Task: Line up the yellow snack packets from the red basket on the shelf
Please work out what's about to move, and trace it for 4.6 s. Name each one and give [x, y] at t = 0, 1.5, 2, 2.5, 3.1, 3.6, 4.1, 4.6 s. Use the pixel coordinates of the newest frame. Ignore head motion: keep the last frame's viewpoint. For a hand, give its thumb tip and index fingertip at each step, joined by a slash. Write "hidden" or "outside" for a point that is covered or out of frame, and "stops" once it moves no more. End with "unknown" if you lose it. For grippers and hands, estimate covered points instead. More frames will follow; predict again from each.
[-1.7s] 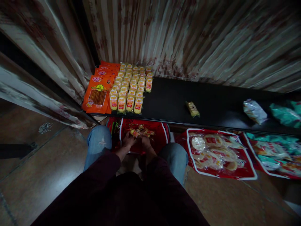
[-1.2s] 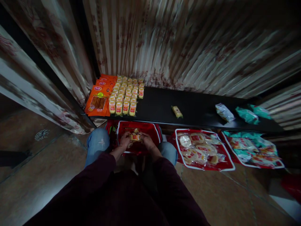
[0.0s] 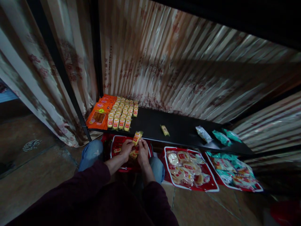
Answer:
yellow snack packet with red label: [137, 137] [133, 137] [132, 137] [133, 139] [134, 139] [135, 139] [137, 134] [140, 124]
left hand: [135, 145]/[134, 143] [132, 137]/[132, 139] unknown
right hand: [140, 141]/[140, 140] [136, 144]/[136, 141] [133, 146]/[130, 142] [133, 144]/[133, 141] [135, 145]/[135, 143] [135, 144]/[135, 142] [138, 137]/[138, 134] [140, 127]/[140, 125]

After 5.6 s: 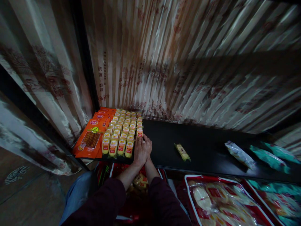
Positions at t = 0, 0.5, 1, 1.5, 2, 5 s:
left hand: [146, 142]/[147, 137] [144, 140]/[143, 136] [142, 141]/[140, 135] stops
right hand: [141, 141]/[139, 136] [143, 139]/[142, 133] [142, 135]/[143, 131] [142, 137]/[144, 133] [142, 140]/[140, 135] [114, 188]/[112, 185]

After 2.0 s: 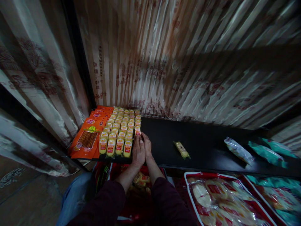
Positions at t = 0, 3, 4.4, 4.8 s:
yellow snack packet with red label: hidden hidden [123, 185] [124, 195]
right hand: [140, 138]/[139, 133] [112, 188]/[110, 185] unknown

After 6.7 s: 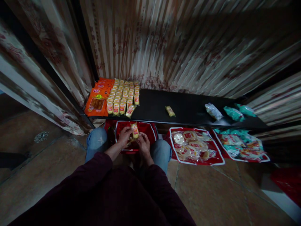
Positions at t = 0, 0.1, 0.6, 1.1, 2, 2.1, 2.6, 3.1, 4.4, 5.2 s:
yellow snack packet with red label: [135, 131] [136, 130] [135, 126] [134, 124] [134, 123] [134, 123] [136, 125] [140, 121] [139, 103] [137, 102]
left hand: [134, 129]/[132, 129] [134, 129]/[132, 129] [133, 129]/[132, 129] [137, 129]/[136, 128] [136, 128]/[136, 125] [136, 127]/[136, 126] [136, 125]/[135, 127] [138, 123]/[137, 124] [142, 111]/[142, 108] [141, 109]/[141, 105]
right hand: [139, 134]/[140, 134] [140, 134]/[140, 133] [140, 131]/[140, 128] [137, 131]/[138, 128] [137, 132]/[136, 127] [136, 132]/[136, 127] [136, 131]/[139, 127] [142, 127]/[141, 125] [141, 109]/[140, 106] [141, 108]/[139, 106]

